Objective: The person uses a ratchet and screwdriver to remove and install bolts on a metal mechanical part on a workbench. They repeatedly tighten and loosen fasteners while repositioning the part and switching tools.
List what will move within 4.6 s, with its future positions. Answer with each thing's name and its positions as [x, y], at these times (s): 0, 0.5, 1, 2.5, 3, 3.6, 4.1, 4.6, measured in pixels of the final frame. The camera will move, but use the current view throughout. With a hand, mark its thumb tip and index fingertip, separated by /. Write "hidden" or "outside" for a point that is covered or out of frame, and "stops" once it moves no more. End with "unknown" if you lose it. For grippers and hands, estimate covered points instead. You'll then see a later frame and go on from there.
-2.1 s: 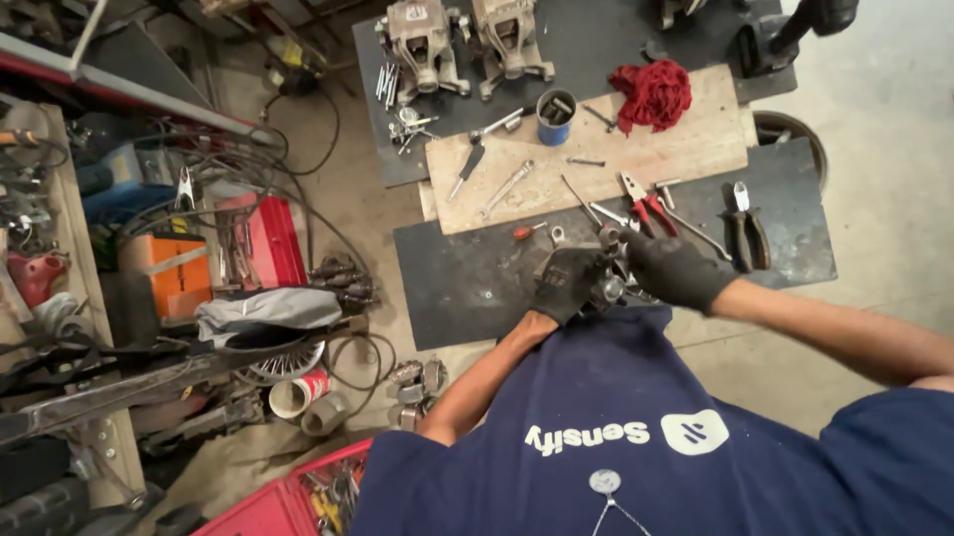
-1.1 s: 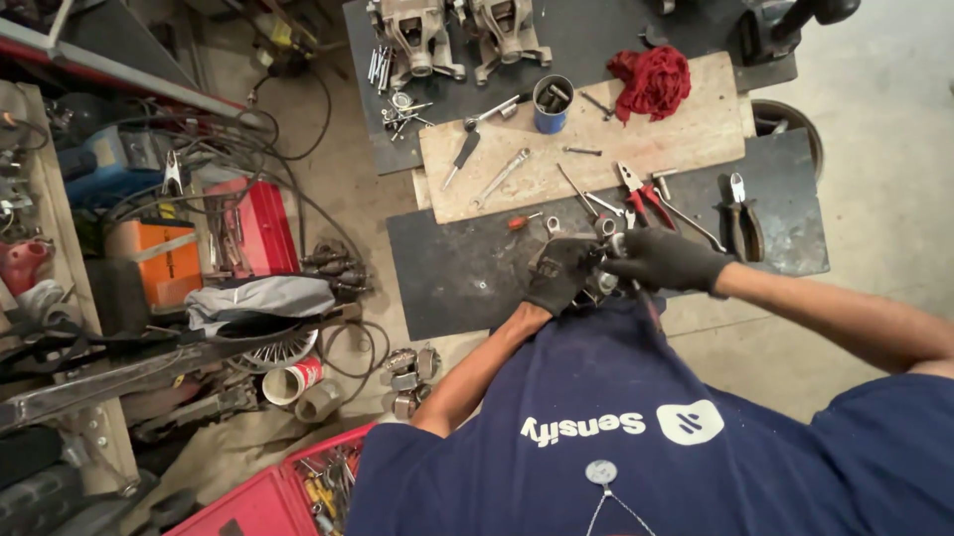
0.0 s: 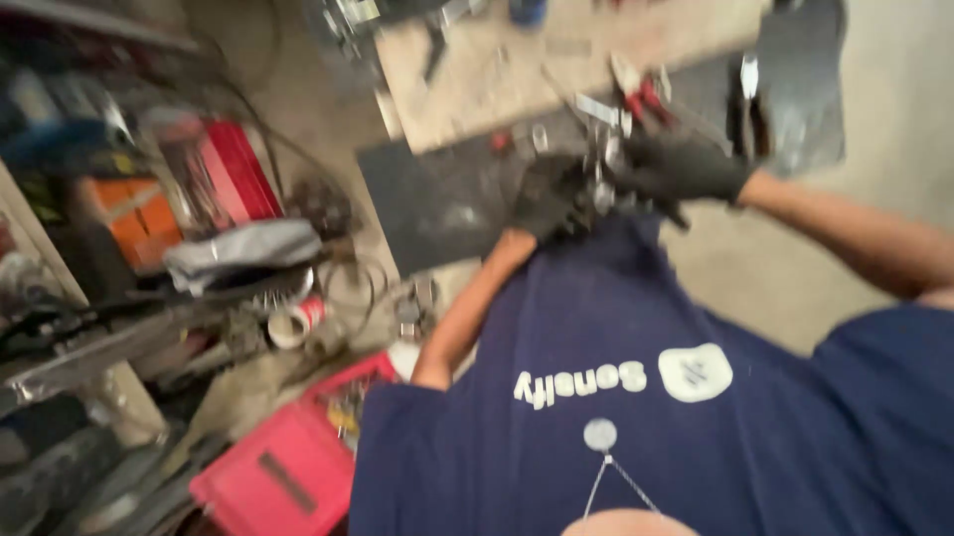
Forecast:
metal motor assembly with mounting lugs: [593, 186] [586, 199] [590, 198] [592, 201] [585, 193] [573, 196] [578, 190] [577, 185]
ratchet with socket extension: [619, 152] [666, 174] [664, 169] [670, 172] [647, 201] [615, 217] [617, 196] [617, 180]
left hand: [585, 167]/[583, 165] [572, 201]/[566, 175] [580, 187]/[576, 173] [575, 180]/[576, 173] [562, 197]/[560, 176] [554, 195]/[555, 181] [544, 178]/[557, 164] [555, 171]/[559, 162]
right hand: [614, 176]/[634, 160] [652, 206]/[651, 199] [652, 201]/[652, 199] [656, 195]/[653, 186] [638, 220]/[633, 205] [613, 232]/[605, 205] [611, 206]/[618, 189] [608, 202]/[636, 185]

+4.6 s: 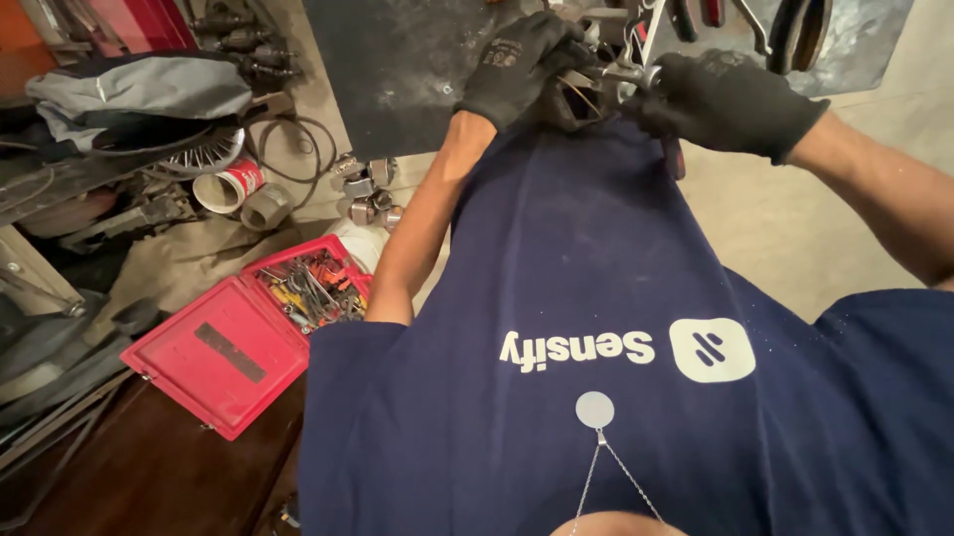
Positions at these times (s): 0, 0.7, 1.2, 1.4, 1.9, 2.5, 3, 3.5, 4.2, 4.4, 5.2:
metal motor assembly with mounting lugs: [596, 77] [616, 66] [620, 71] [617, 70] [614, 65] [615, 68] [619, 66] [627, 66] [606, 77] [612, 77] [640, 62]
ratchet with socket extension: [651, 79] [656, 69] [655, 83] [652, 58] [660, 54] [647, 78] [652, 54] [664, 41] [644, 77] [652, 44] [637, 54]
left hand: [573, 53]/[579, 39] [588, 85]/[616, 59] [596, 82]/[612, 69] [586, 88]/[607, 65] [587, 78]/[603, 34] [602, 80]/[620, 64] [601, 90]/[615, 51] [621, 84]/[630, 67] [589, 95]/[612, 76] [577, 96]/[617, 64] [632, 54]/[653, 9]
right hand: [634, 108]/[671, 90] [640, 102]/[672, 73] [654, 90]/[666, 72] [648, 73]/[650, 59] [654, 93]/[678, 88] [643, 97]/[660, 93] [663, 78]/[644, 67] [673, 50]/[655, 59] [631, 116]/[646, 86] [656, 60]/[623, 48] [675, 75]/[627, 53]

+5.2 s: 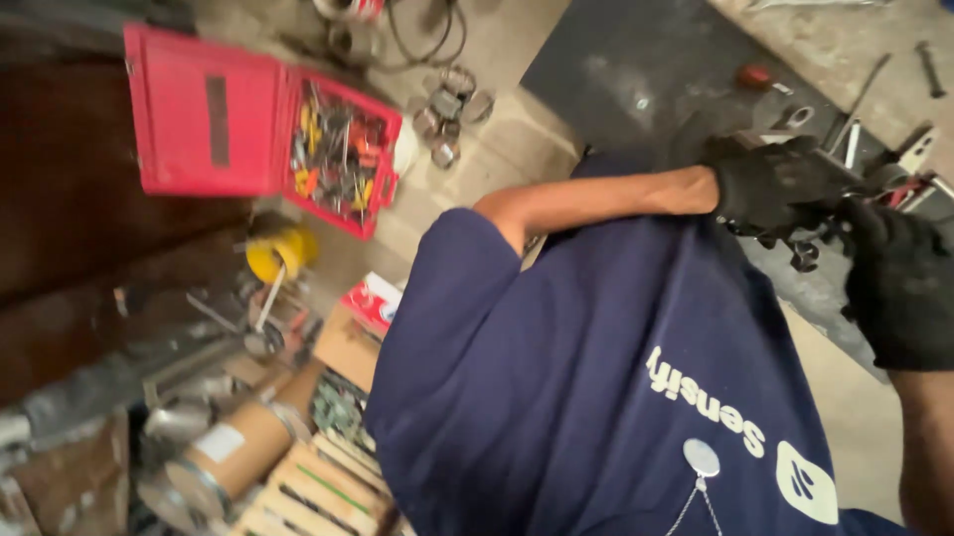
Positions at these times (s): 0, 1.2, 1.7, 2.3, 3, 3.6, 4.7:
metal motor assembly with mounting lugs: [812, 216] [794, 191] [802, 202] [763, 195] [795, 201] [805, 201] [833, 212]
ratchet with socket extension: [857, 208] [847, 218] [918, 227] [865, 204] [876, 216] [894, 226] [896, 219]
left hand: [811, 205]/[865, 189] [798, 176]/[807, 186] [799, 212]/[833, 184] [756, 192]/[791, 170] [817, 202]/[835, 185] [806, 193]/[834, 187] [842, 170]/[857, 181]
right hand: [866, 248]/[853, 201] [811, 232]/[815, 239] [842, 235]/[871, 201] [804, 224]/[836, 191] [826, 219]/[844, 217] [854, 233]/[874, 229] [888, 211]/[892, 198]

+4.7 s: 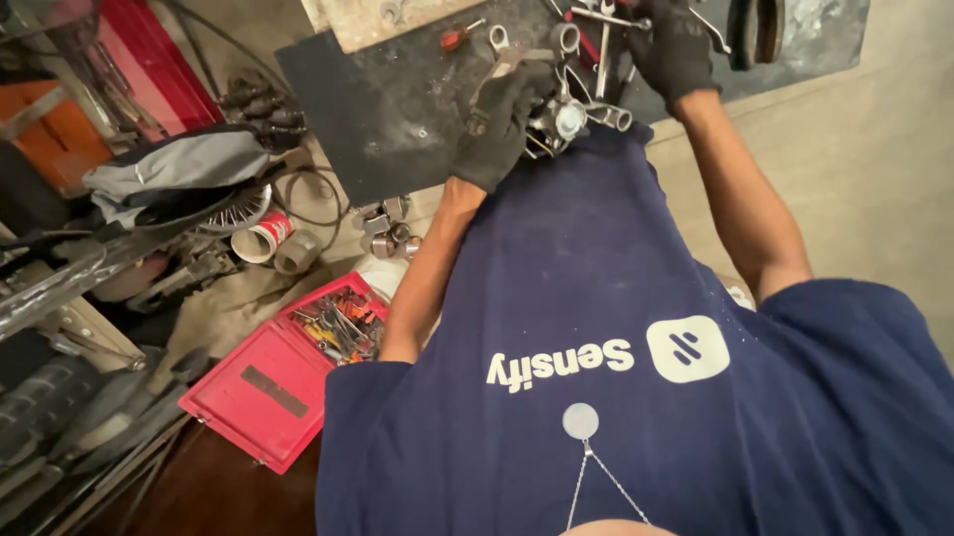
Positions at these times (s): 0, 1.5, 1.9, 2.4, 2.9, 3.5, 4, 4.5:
metal motor assembly with mounting lugs: [560, 107] [543, 130] [541, 135] [541, 131] [541, 133] [536, 141] stops
left hand: [527, 84]/[548, 74] [500, 114]/[506, 103] [508, 108]/[504, 97] [509, 100]/[510, 88] [503, 98]/[510, 74] [500, 86]/[503, 73] [500, 88]/[498, 78] [497, 94]/[498, 93]
right hand: [631, 26]/[626, 12] [538, 84]/[538, 71] [529, 89]/[529, 97] [519, 71]/[538, 102] [528, 96]/[533, 88] [515, 103]/[503, 67] [509, 88]/[508, 65] [517, 97]/[505, 61]

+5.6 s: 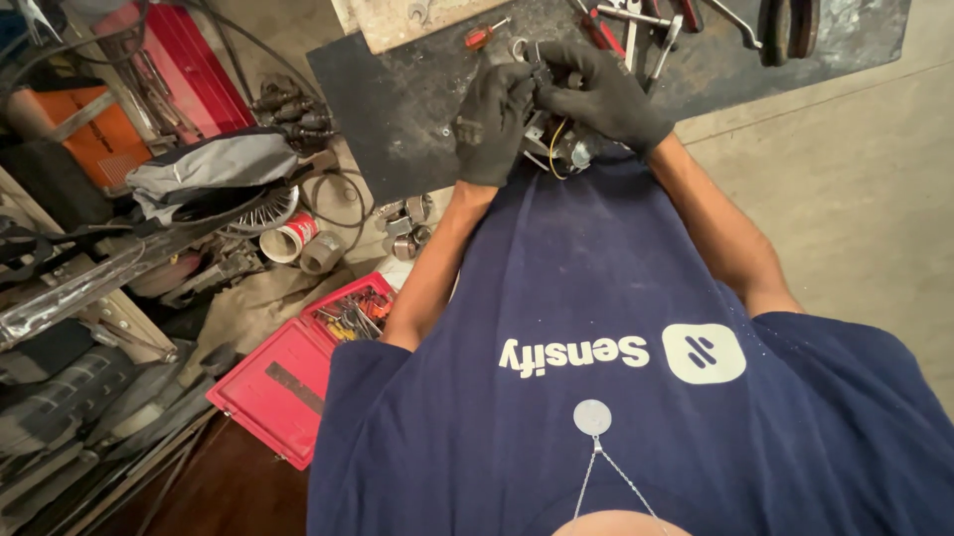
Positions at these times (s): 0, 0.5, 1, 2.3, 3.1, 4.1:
left hand: [519, 86]/[520, 70] [513, 97]/[519, 81] [515, 90]/[516, 65] [517, 95]/[511, 76] [517, 111]/[496, 63] [549, 79]/[543, 58]
right hand: [537, 91]/[526, 78] [528, 101]/[534, 76] [537, 91]/[541, 61] [535, 95]/[535, 73] [531, 102]/[539, 82] [652, 43]/[677, 31]

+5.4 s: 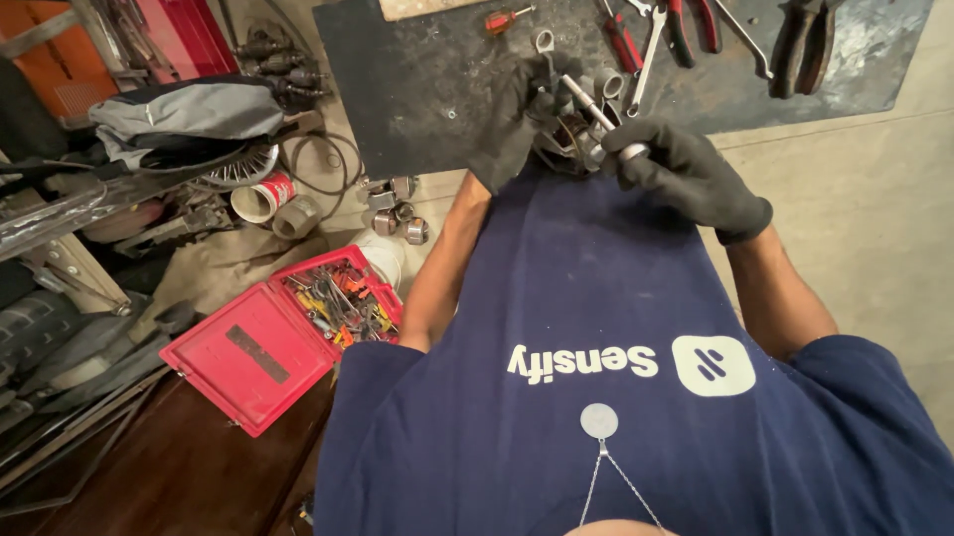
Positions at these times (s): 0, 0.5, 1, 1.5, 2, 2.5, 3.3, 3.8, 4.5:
ratchet with socket extension: [630, 150] [641, 138] [647, 111] [640, 142] [632, 125] [677, 100] [668, 112] [669, 125] [681, 101]
left hand: [554, 89]/[564, 72] [552, 100]/[555, 54] [555, 95]/[562, 61] [553, 95]/[560, 57] [537, 86]/[555, 62] [546, 109]/[553, 75] [562, 102]/[568, 76] [554, 112]/[562, 80] [563, 113]/[571, 80]
right hand: [633, 163]/[606, 148] [642, 148]/[617, 134] [653, 114]/[627, 105] [620, 154]/[603, 109] [631, 134]/[612, 120] [641, 92]/[636, 86] [631, 112]/[615, 88] [642, 121]/[615, 94] [640, 101]/[622, 90]

